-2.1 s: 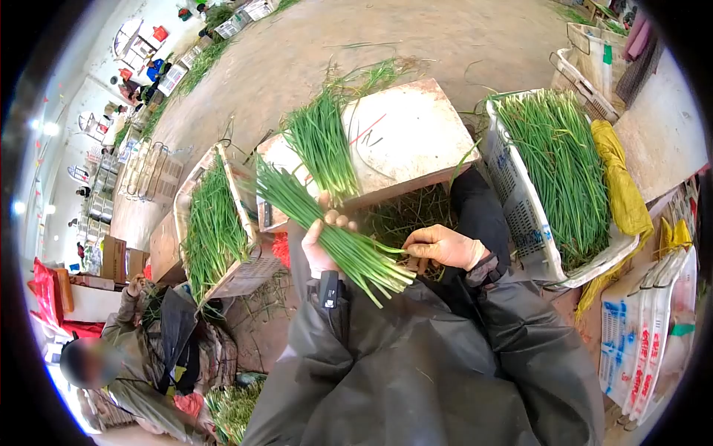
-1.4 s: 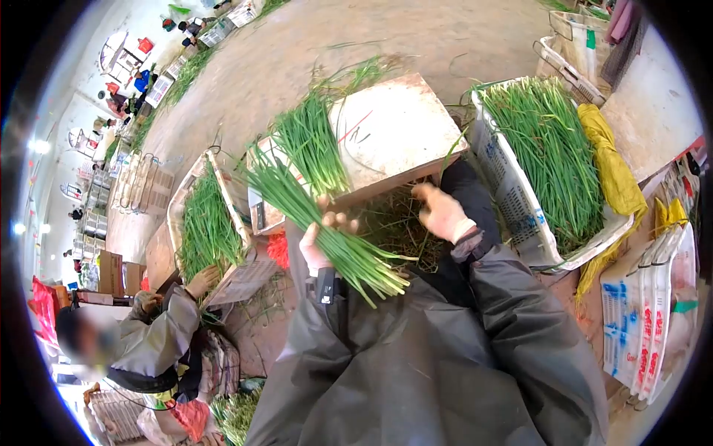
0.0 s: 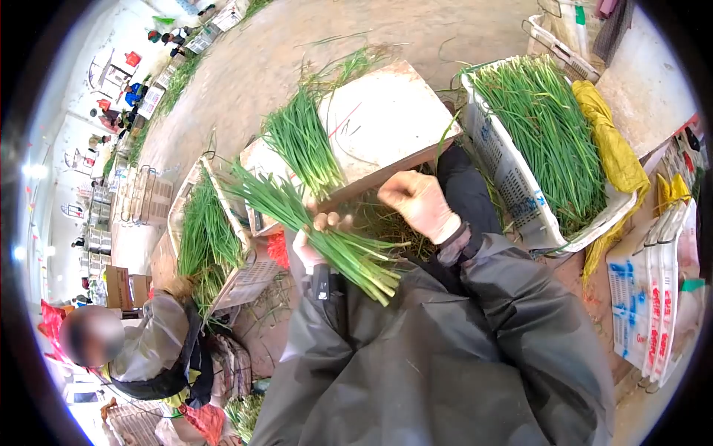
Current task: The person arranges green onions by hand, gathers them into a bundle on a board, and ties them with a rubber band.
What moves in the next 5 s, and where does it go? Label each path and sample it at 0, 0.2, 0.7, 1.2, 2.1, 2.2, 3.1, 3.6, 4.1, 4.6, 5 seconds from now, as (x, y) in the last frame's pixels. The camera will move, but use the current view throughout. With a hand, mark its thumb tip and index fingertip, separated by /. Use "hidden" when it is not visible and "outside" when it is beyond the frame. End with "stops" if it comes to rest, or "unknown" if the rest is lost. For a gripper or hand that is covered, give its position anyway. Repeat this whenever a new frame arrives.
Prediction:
left hand: (302, 230)/(311, 201) (302, 228)/(314, 200) (306, 224)/(313, 204) (303, 226)/(310, 204) (294, 224)/(298, 207) (295, 225)/(298, 208) (294, 225)/(296, 206) (301, 224)/(301, 206) (311, 218)/(312, 204) (316, 215)/(317, 202) (323, 215)/(326, 199)
right hand: (383, 196)/(386, 193) (412, 201)/(406, 174) (371, 228)/(372, 222) (393, 261)/(385, 233) (394, 258)/(396, 251) (398, 250)/(399, 245) (392, 251)/(395, 248) (377, 255)/(377, 252) (370, 256)/(375, 245) (388, 252)/(391, 247) (382, 208)/(387, 206)

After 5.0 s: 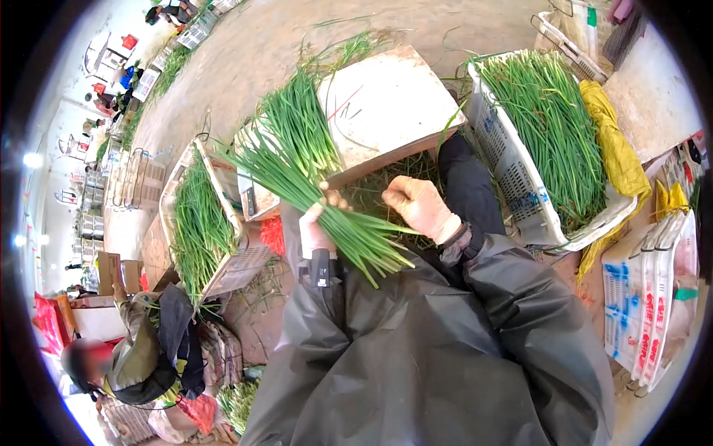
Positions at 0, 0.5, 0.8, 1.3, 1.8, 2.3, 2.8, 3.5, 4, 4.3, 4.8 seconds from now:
bunch of green onions: (320, 210) (333, 200) (335, 205) (319, 196) (392, 194) (407, 198) (392, 199) (379, 201) (385, 202) (362, 201) (357, 200)
left hand: (321, 202)/(324, 185) (346, 196)/(347, 185) (337, 196)/(342, 184) (328, 191)/(334, 177) (318, 190)/(280, 162) (410, 229)/(412, 215) (395, 223)/(402, 211) (382, 219)/(391, 208) (385, 221)/(396, 213) (362, 206)/(375, 199) (358, 203)/(373, 204)
right hand: (385, 197)/(389, 195) (355, 217)/(364, 212) (410, 154)/(419, 142) (382, 224)/(372, 196) (441, 183)/(434, 176) (424, 163)/(410, 136) (421, 165)/(432, 133) (447, 155)/(456, 145) (407, 132)/(405, 131) (470, 132)/(469, 123) (388, 224)/(391, 225)

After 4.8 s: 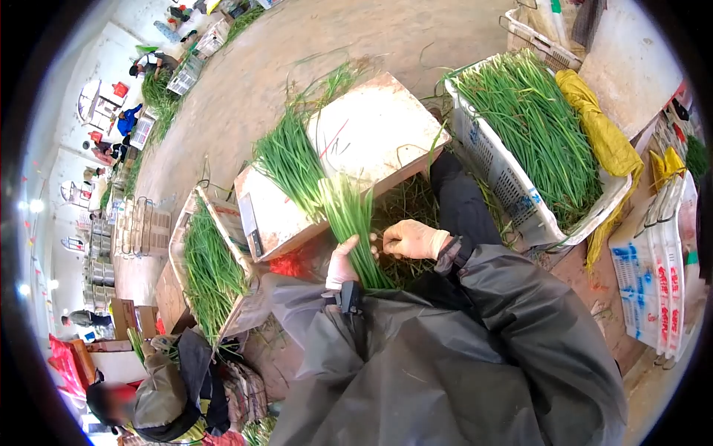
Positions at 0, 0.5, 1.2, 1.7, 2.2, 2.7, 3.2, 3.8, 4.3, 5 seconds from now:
bunch of green onions: (354, 232) (355, 232) (357, 233) (370, 232) (381, 234) (388, 235) (401, 237) (396, 244) (354, 235) (356, 233)
left hand: (356, 235)/(370, 233) (353, 232)/(368, 228) (351, 233)/(368, 225) (362, 234)/(376, 229) (380, 244)/(391, 230) (394, 245)/(394, 231) (404, 257)/(404, 237) (393, 276)/(404, 246) (353, 250)/(367, 229) (361, 248)/(371, 235)
right hand: (386, 251)/(390, 251) (391, 289)/(391, 288) (385, 218)/(388, 200) (390, 192)/(387, 183) (390, 189)/(388, 179) (393, 178)/(392, 175) (411, 190)/(409, 193) (412, 180)/(404, 170) (543, 120)/(542, 117) (361, 206)/(357, 167)

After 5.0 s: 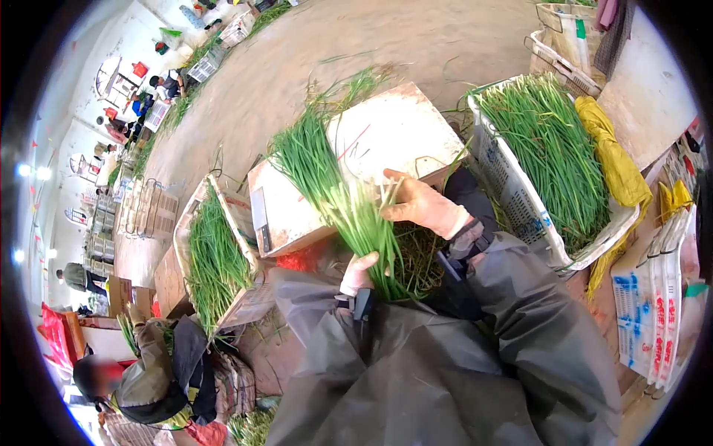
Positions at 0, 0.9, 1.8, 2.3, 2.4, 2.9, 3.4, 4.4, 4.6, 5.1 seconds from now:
bunch of green onions: (371, 240) (393, 242) (401, 240) (390, 239) (390, 238) (387, 240) (341, 246) (344, 236) (355, 230) (376, 236)
left hand: (376, 255)/(386, 243) (387, 253)/(396, 240) (406, 268)/(416, 240) (402, 262)/(407, 244) (403, 260)/(407, 243) (392, 253)/(403, 241) (344, 243)/(345, 233) (364, 259)/(365, 244) (375, 253)/(378, 238) (393, 260)/(393, 236)
right hand: (381, 213)/(380, 175) (399, 215)/(368, 191) (387, 191)/(373, 194) (396, 199)/(386, 187) (393, 205)/(388, 191) (407, 199)/(399, 193) (448, 193)/(444, 188) (391, 189)/(379, 188) (387, 183)/(375, 183) (361, 205)/(347, 188)

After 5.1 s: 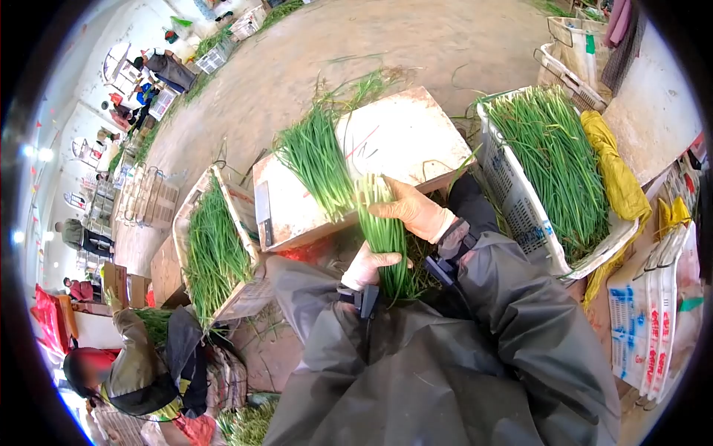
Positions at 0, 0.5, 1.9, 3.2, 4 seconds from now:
bunch of green onions: (385, 234) (424, 222) (339, 187) (336, 121) (316, 156)
left hand: (400, 258)/(400, 236) (353, 223)/(358, 214) (370, 217)/(365, 195) (308, 175)/(306, 182) (328, 166)/(309, 167)
right hand: (374, 202)/(360, 185) (432, 153)/(426, 149) (396, 257)/(396, 223) (331, 151)/(333, 139) (326, 171)/(332, 167)

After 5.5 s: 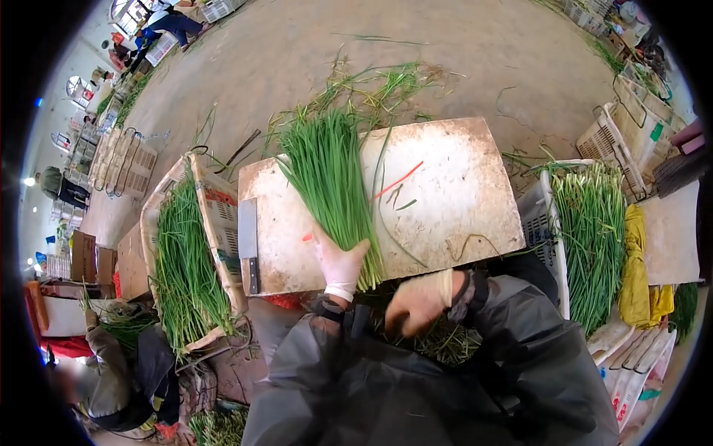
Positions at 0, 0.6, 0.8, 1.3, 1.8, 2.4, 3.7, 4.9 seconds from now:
bunch of green onions: (338, 198) (336, 190) (335, 190) (337, 188) (338, 189) (337, 190) (335, 193) (360, 211)
red rubber band: (399, 181) (399, 181) (399, 181) (399, 181) (399, 181) (399, 181) (382, 191) (378, 246)
left hand: (366, 242)/(313, 222) (364, 242)/(323, 218) (364, 242)/(319, 216) (363, 241)/(322, 216) (364, 242)/(322, 217) (363, 243)/(319, 217) (363, 241)/(317, 218) (365, 251)/(332, 221)
right hand: (398, 325)/(392, 320) (353, 181)/(362, 178) (357, 177)/(361, 174) (352, 176)/(358, 165) (354, 175)/(357, 176) (392, 143)/(398, 137) (394, 184)/(389, 181) (382, 232)/(373, 239)

